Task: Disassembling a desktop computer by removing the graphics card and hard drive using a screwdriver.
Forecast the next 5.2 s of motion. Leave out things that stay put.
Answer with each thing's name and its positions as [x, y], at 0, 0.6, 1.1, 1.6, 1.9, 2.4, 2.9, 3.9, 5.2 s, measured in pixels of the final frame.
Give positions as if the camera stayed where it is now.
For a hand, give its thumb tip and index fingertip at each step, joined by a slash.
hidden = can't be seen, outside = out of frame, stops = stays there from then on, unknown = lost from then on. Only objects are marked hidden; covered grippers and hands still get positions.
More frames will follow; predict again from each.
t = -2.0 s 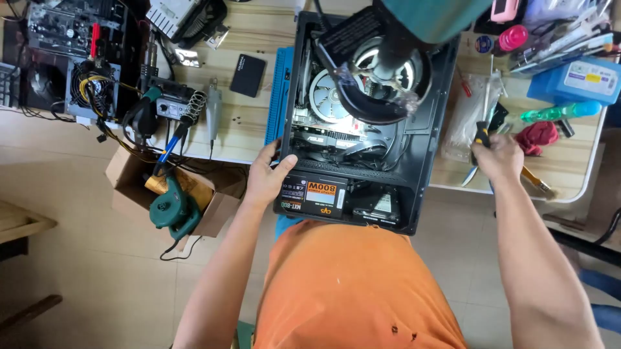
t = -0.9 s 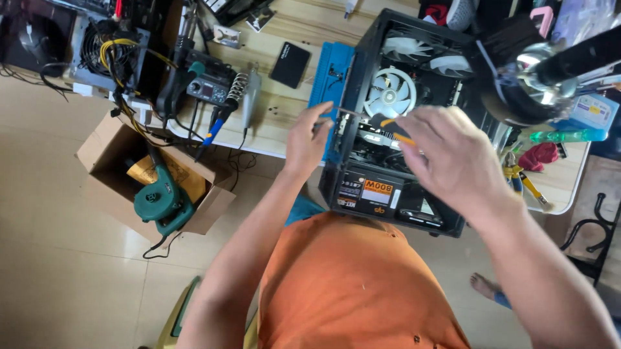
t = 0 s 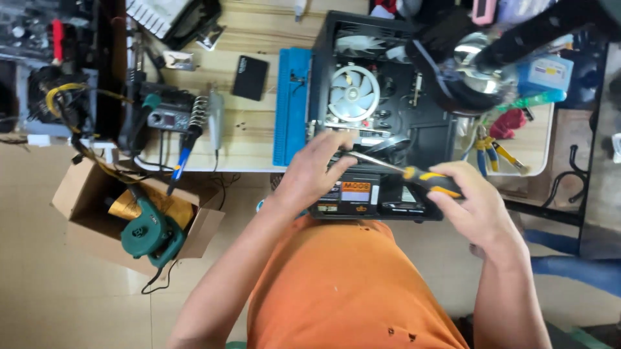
black and yellow screwdriver: [412, 174] [469, 133] [444, 123] stops
ASUS graphics card: [364, 142] [364, 142] [364, 142] [370, 138] [365, 140] [351, 138] [338, 135] [360, 131] [398, 169]
left hand: [352, 160]/[350, 150] [363, 180]/[360, 164] [367, 164]/[359, 155] [358, 150]/[362, 129] [355, 143]/[356, 132] [334, 134]/[304, 109] [324, 149]/[305, 127] [324, 150]/[307, 129] [348, 137]/[383, 153]
right hand: [434, 194]/[433, 173] [465, 155]/[477, 140] [442, 146]/[456, 129] [417, 141]/[416, 131] [408, 162]/[411, 167] [354, 146]/[355, 120] [347, 148]/[343, 126] [372, 139]/[370, 112] [432, 187]/[434, 166]

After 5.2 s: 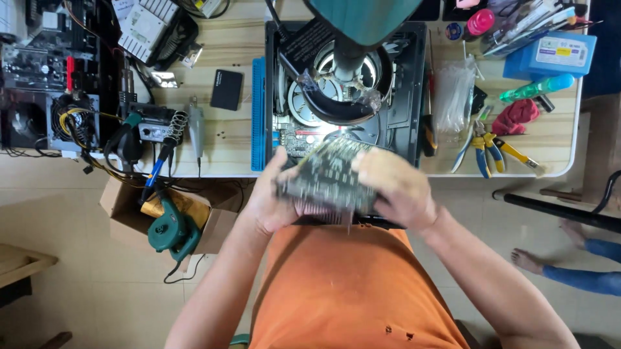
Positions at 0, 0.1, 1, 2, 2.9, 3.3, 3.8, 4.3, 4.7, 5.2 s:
ASUS graphics card: [330, 176] [328, 190] [371, 184] [603, 240] outside hidden hidden hidden hidden hidden
left hand: [283, 145]/[327, 159] [297, 155]/[330, 164] [347, 162]/[350, 141] [483, 233]/[475, 217] [446, 219]/[441, 205] [452, 229]/[446, 211] [441, 231]/[432, 214] [411, 233]/[405, 217] [327, 243]/[324, 221] [277, 226]/[277, 209]
right hand: [357, 196]/[355, 174] [349, 217]/[346, 201] [405, 209]/[402, 173] [593, 263]/[585, 255] outside unknown

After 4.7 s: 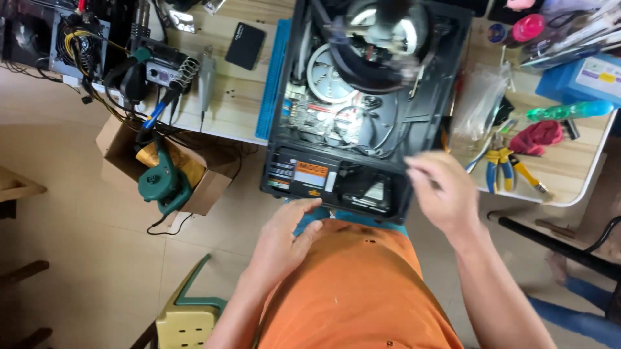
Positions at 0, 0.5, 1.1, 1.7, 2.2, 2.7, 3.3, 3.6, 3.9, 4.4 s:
left hand: [321, 223]/[322, 200] [273, 195]/[276, 178] [257, 181]/[270, 167] [268, 182]/[278, 165] [270, 180]/[279, 163] [271, 180]/[277, 162] [271, 180]/[277, 161] [273, 181]/[280, 164] [276, 185]/[281, 166] [302, 99]/[297, 47]
right hand: [413, 167]/[410, 161] [342, 126]/[341, 105] [335, 140]/[328, 123] [333, 143]/[328, 125] [330, 143]/[331, 120] [330, 142]/[329, 118] [365, 153]/[369, 156] [374, 158]/[376, 160] [367, 150]/[370, 147] [358, 150]/[360, 143]

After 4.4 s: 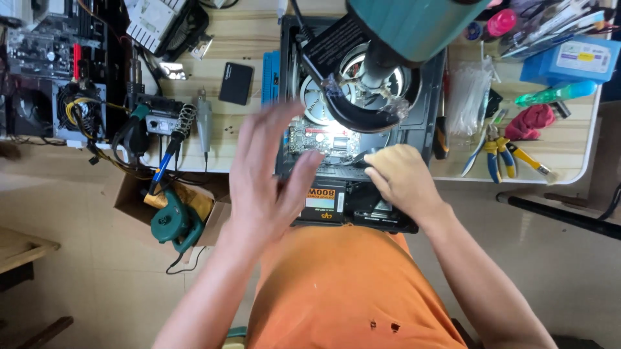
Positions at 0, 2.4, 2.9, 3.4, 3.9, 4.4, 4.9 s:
right hand: [367, 169]/[367, 160] [368, 183]/[370, 169] [360, 164]/[361, 147] [363, 163]/[377, 178] [415, 148]/[404, 150] [434, 149]/[447, 136] [436, 146]/[453, 131]

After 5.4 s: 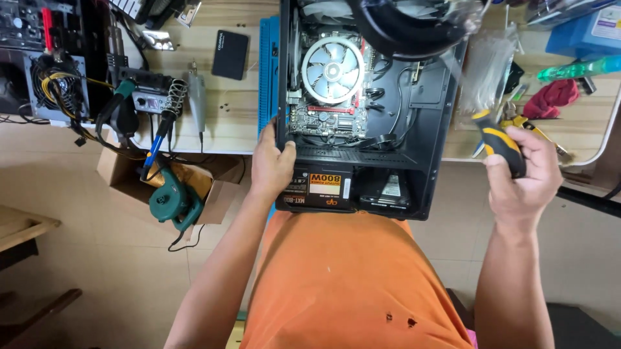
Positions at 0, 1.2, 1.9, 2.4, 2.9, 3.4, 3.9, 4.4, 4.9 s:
black and yellow screwdriver: [488, 128] [262, 189] [262, 198] [268, 200] [269, 191] [267, 187] [265, 186] [266, 183] [268, 171]
left hand: [288, 141]/[278, 117] [257, 201]/[259, 211] [284, 207]/[260, 213] [294, 216]/[267, 213] [294, 214]/[268, 212] stops
right hand: [492, 154]/[512, 133] [367, 136]/[364, 127] [325, 136]/[328, 134] [306, 132]/[312, 131] [302, 135]/[312, 134] [300, 136]/[309, 136] [306, 141]/[316, 138] [308, 142]/[316, 136] [305, 139]/[309, 137]

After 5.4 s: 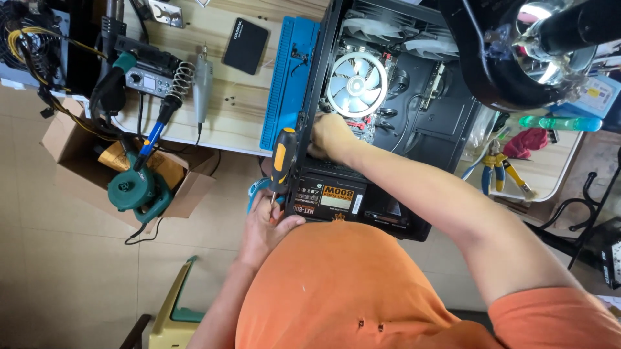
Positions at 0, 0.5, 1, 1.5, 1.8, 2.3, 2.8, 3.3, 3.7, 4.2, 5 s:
black and yellow screwdriver: [278, 176] [280, 174] [280, 173] [281, 174] [282, 173] [283, 173] [281, 173] [282, 174] [281, 172] [280, 174] [324, 143]
left hand: [301, 220]/[272, 218] [302, 218]/[274, 216] [302, 219]/[273, 216] [302, 220]/[274, 216] [303, 217]/[274, 215] [303, 218]/[275, 215] [302, 218]/[273, 215] [302, 219]/[274, 216] [301, 218]/[273, 215] [281, 204]/[280, 208] [312, 171]/[312, 174]
right hand: [314, 146]/[320, 139] [358, 148]/[358, 145] [343, 147]/[343, 140] [340, 144]/[341, 141] [346, 152]/[356, 149] [396, 164]/[395, 165] [364, 150]/[363, 146] [358, 151]/[367, 154] [401, 163]/[398, 163] [390, 111]/[396, 110] [382, 112]/[381, 108]

